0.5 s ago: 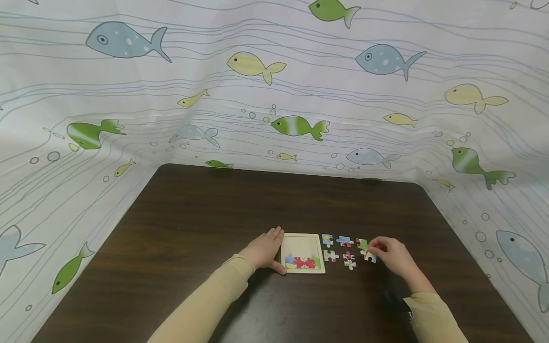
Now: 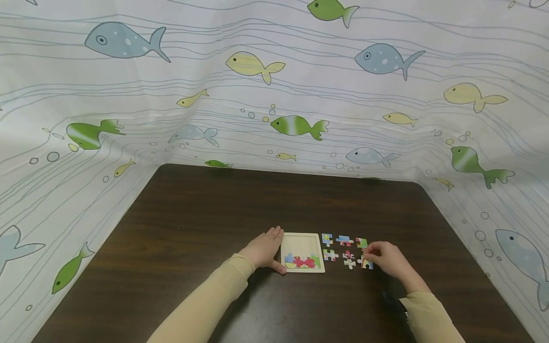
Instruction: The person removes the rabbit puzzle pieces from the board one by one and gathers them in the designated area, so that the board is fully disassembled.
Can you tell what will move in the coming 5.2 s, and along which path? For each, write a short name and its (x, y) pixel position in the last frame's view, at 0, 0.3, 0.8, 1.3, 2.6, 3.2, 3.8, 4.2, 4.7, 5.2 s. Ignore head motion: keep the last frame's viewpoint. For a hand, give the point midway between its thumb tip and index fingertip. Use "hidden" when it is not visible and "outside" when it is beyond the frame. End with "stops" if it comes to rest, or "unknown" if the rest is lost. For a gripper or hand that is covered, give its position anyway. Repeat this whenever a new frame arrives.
right hand: (362, 259) (361, 259) (361, 260) (358, 258) (305, 253) (288, 257) (281, 262) stops

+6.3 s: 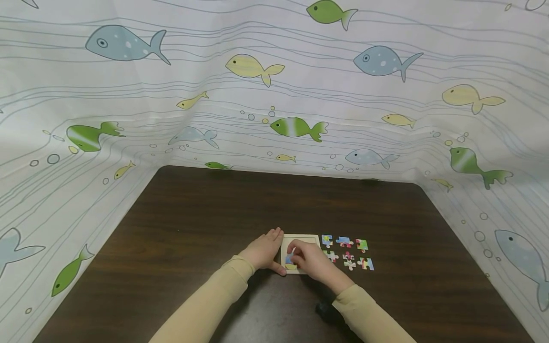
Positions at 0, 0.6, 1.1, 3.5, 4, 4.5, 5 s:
blue and yellow corner puzzle piece: (291, 261) (297, 262) (315, 265) (336, 275) (335, 274) (335, 277) hidden
right hand: (285, 258) (292, 257) (311, 262) (330, 270) (328, 269) (317, 266) (306, 265)

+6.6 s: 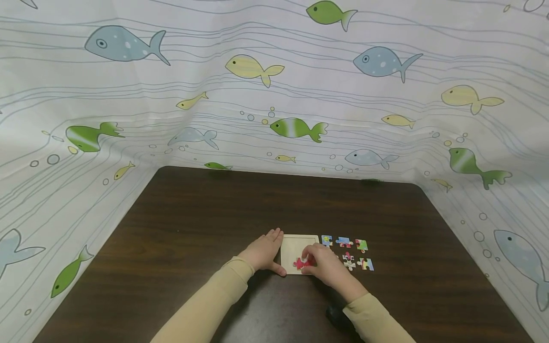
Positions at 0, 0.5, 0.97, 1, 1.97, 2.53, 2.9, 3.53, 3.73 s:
mostly red puzzle piece: (299, 264) (300, 264) (300, 264) (300, 264) (308, 264) (327, 266) (340, 270) (353, 274) (352, 274)
right hand: (298, 269) (298, 268) (299, 265) (299, 265) (308, 263) (328, 266) (342, 269) (354, 274) (353, 275)

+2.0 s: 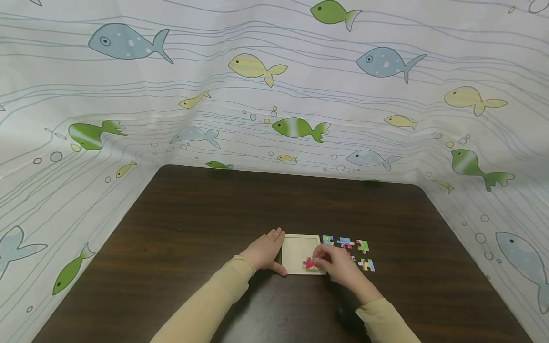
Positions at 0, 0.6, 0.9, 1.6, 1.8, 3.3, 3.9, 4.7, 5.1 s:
mostly red puzzle piece: (309, 264) (328, 266) (341, 270) (354, 275) (353, 274) (352, 276) (352, 277) hidden hidden
right hand: (309, 263) (329, 266) (343, 269) (355, 274) (354, 275) (351, 274) (336, 265) (320, 265) (315, 267)

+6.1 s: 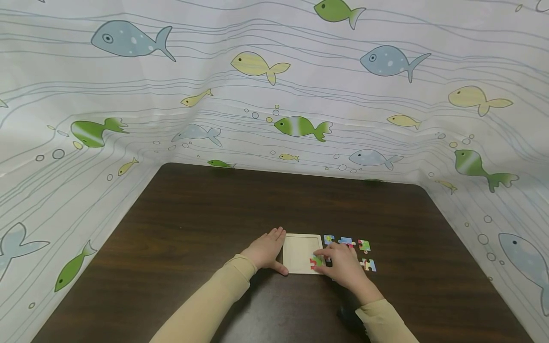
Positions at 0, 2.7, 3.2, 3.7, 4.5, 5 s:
green and red corner puzzle piece: (317, 262) (329, 261) (346, 267) (361, 272) (372, 279) (372, 279)
right hand: (310, 266) (326, 256) (343, 261) (358, 266) (369, 273) (370, 274)

